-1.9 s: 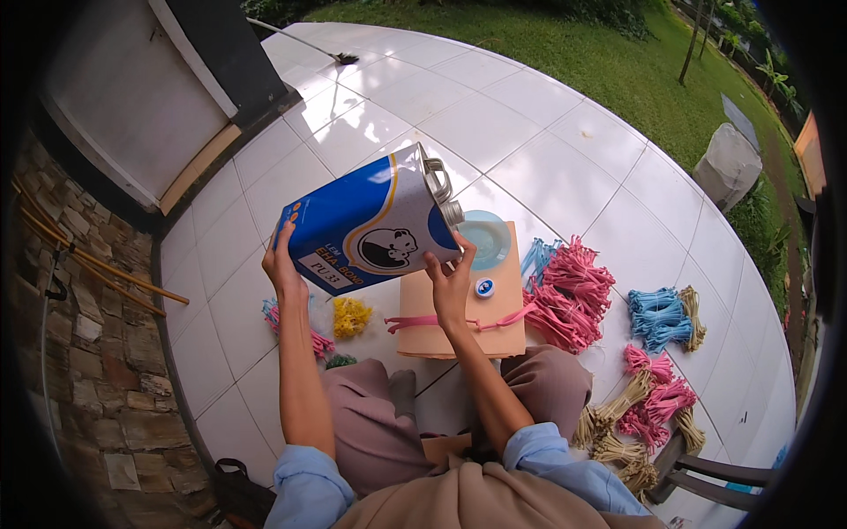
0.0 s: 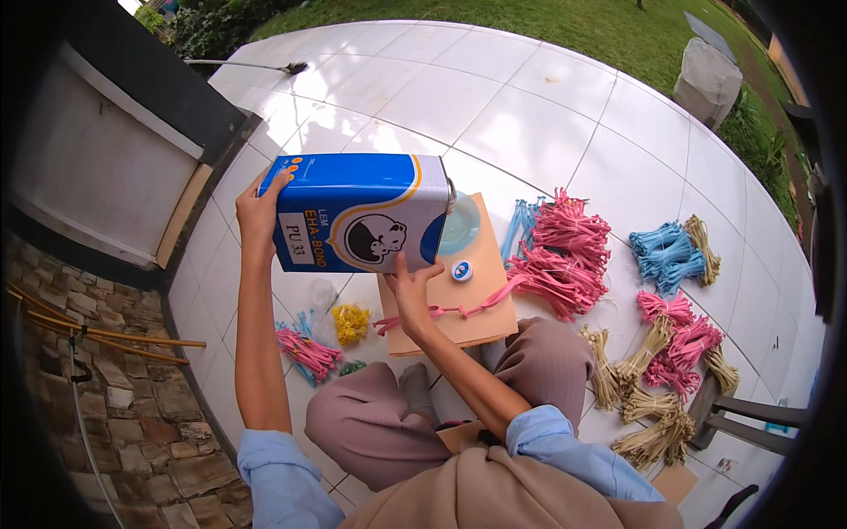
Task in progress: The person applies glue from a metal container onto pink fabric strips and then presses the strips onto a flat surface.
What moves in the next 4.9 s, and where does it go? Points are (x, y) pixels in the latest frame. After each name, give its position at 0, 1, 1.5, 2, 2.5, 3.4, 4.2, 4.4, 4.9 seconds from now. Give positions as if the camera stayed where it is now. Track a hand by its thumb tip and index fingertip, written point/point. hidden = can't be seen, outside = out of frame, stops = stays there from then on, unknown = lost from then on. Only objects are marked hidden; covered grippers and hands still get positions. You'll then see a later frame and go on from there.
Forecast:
blue and white metal glue can: (357, 213) (361, 207) (350, 218) (363, 208) (348, 240) (306, 235) (359, 250) (355, 252) (361, 250)
left hand: (285, 173)/(274, 169) (286, 165)/(278, 163) (276, 179)/(266, 177) (290, 171)/(281, 169) (273, 257)/(281, 252) (303, 274)/(318, 257) (315, 263)/(336, 245) (285, 260)/(313, 237) (294, 254)/(319, 242)
right hand: (398, 249)/(424, 247) (401, 246)/(431, 241) (390, 253)/(418, 248) (404, 246)/(433, 241) (384, 265)/(422, 236) (297, 268)/(333, 182) (378, 277)/(399, 198) (387, 279)/(392, 182) (385, 212)/(369, 188)

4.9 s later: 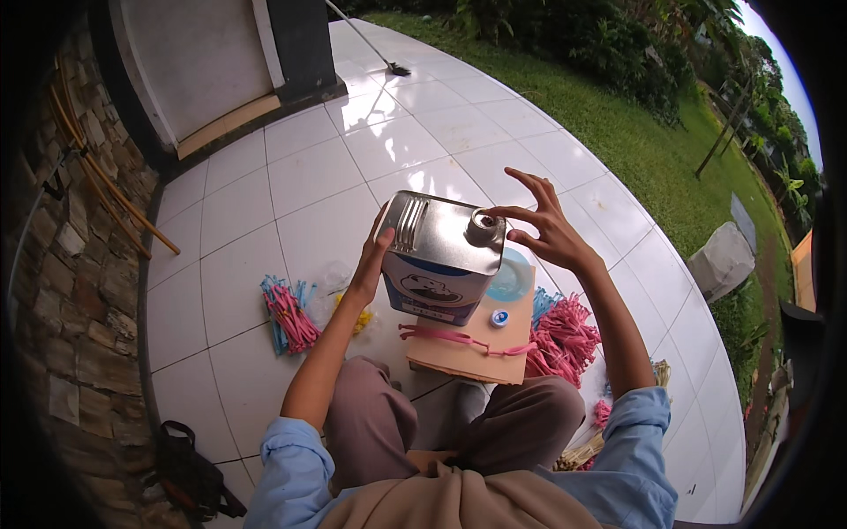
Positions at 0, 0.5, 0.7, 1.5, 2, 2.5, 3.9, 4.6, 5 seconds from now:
blue and white metal glue can: (441, 258) (438, 258) (439, 258) (430, 257) (430, 256) (432, 257) (437, 258) (401, 236) (350, 204)
small blue and white cap: (499, 319) (499, 319) (499, 319) (499, 319) (499, 319) (499, 319) (487, 212) (443, 161) (382, 167)
left hand: (385, 228)/(401, 231) (383, 229)/(398, 229) (385, 228)/(399, 226) (373, 227)/(392, 228) (369, 230)/(390, 231) (370, 230)/(391, 232) (397, 226)/(395, 203) (377, 192)/(367, 193) (340, 194)/(330, 189)
right hand: (502, 240)/(492, 216) (503, 237)/(492, 226) (506, 225)/(490, 226) (508, 313)/(510, 287) (513, 305)/(509, 292) (520, 306)/(516, 297) (487, 221)/(482, 185) (432, 248)/(483, 146) (373, 225)/(404, 151)

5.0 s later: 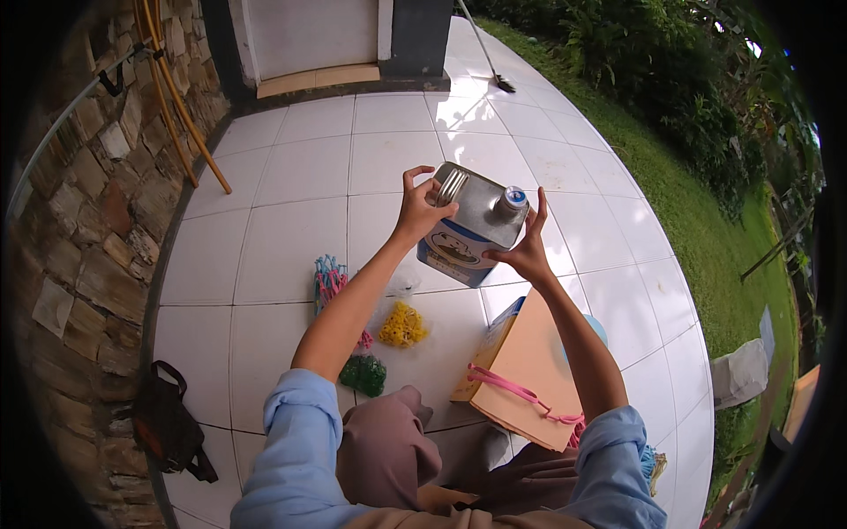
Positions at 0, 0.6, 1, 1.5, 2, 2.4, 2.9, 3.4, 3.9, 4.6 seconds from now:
blue and white metal glue can: (470, 225) (454, 257) (453, 269) stops
small blue and white cap: (515, 197) (486, 242) stops
pair of pink straps: (529, 397) (529, 397) (529, 397) (549, 405) (577, 387) (566, 417) (566, 429) (572, 432) (595, 462) (594, 464)
left hand: (457, 207)/(446, 196) (440, 250)/(432, 246) (471, 237)/(453, 204) (551, 408)/(550, 392) (571, 401)/(575, 383) (561, 416)/(551, 404) (550, 429)/(552, 426) (572, 428)/(559, 426) (572, 469)/(565, 455) (582, 466)/(579, 459)
right hand: (484, 255)/(540, 188) (464, 287)/(499, 233) (543, 295)/(556, 254) (575, 410)/(581, 397) (613, 410)/(618, 403) (632, 394)/(653, 383) (646, 410)/(668, 392) (645, 423)/(668, 399) (659, 428)/(667, 400) (681, 440)/(680, 406)

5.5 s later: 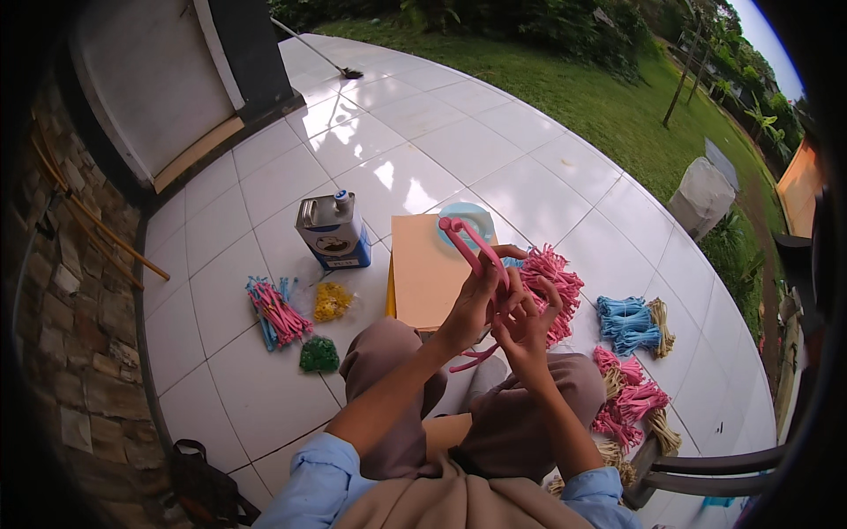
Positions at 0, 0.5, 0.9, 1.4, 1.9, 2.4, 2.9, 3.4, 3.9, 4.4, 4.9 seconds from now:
pair of pink straps: (496, 278) (511, 241) (512, 250) (553, 224) (532, 265) (509, 304) (509, 329) (502, 300) (489, 305) (485, 301) (502, 285)
left hand: (489, 260)/(518, 252) (460, 187)/(482, 200) (462, 218)/(469, 218) (469, 228)/(445, 199) (518, 264)/(513, 249) (494, 311)/(495, 305) (500, 297)/(502, 291) (454, 283)/(457, 283) (436, 292)/(440, 289) (423, 297)/(424, 292) (440, 287)/(445, 282)
right hand: (494, 322)/(538, 275) (544, 269)/(583, 227) (548, 271)/(580, 221) (561, 225)/(589, 193) (538, 240)/(559, 194) (591, 258)/(595, 218) (531, 303)/(542, 281) (508, 285)/(522, 260) (499, 290)/(517, 263) (489, 296)/(508, 260) (509, 281)/(531, 242)

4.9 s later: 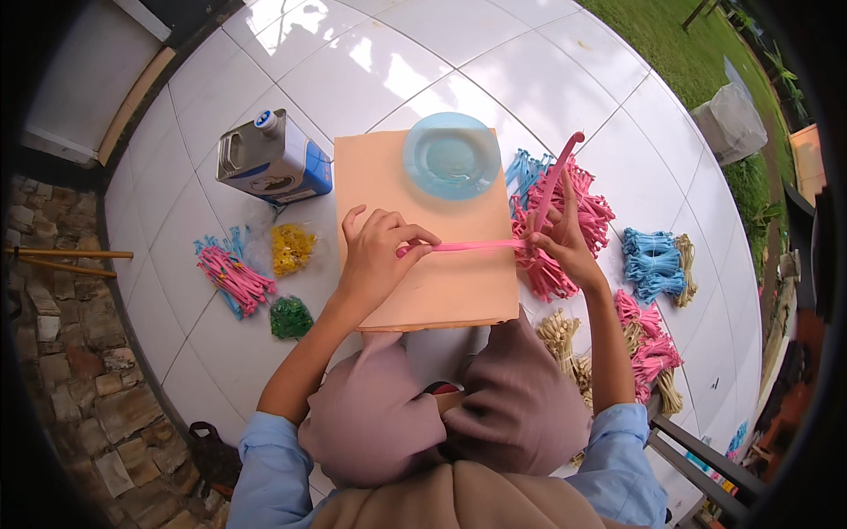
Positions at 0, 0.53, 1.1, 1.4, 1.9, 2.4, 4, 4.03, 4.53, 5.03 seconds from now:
pair of pink straps: (519, 243) (510, 217) (511, 216) (508, 217) (509, 216) (507, 218) (497, 219) (497, 219) (489, 221) (483, 221)
left hand: (425, 249)/(431, 240) (408, 240)/(443, 226) (406, 234)/(446, 226) (412, 236)/(454, 225) (414, 235)/(457, 220) stops
right hand: (528, 235)/(562, 171) (516, 215)/(539, 143) (516, 211)/(539, 146) (516, 213)/(535, 146) (515, 215)/(545, 154) (519, 221)/(506, 194) (518, 208)/(482, 177) (518, 208)/(482, 175) (514, 210)/(490, 216) (516, 207)/(489, 215)

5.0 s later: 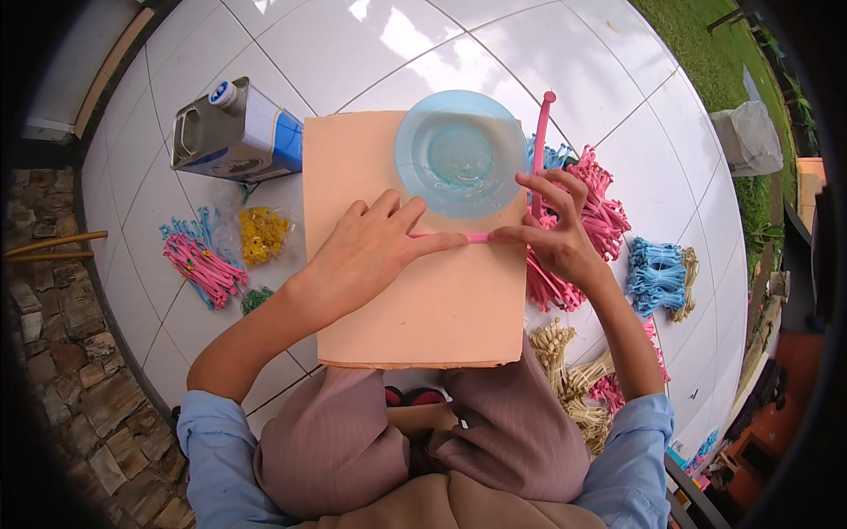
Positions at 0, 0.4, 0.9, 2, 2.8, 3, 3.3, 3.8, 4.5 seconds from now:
pair of pink straps: (492, 238) (517, 238) (669, 370) (562, 510) (635, 323) (607, 372) (576, 341) (534, 254) (521, 225)
left hand: (413, 250)/(461, 235) (409, 253)/(458, 238) (366, 335)/(352, 338) (533, 501)/(527, 481) unknown
right hand: (532, 219)/(500, 230) (529, 218)/(575, 190) (697, 404)/(769, 258) (704, 510)/(776, 409) (658, 340)/(714, 249) (621, 339)/(679, 224) (570, 333)/(588, 224) (544, 274)/(555, 183) (532, 241)/(550, 171)

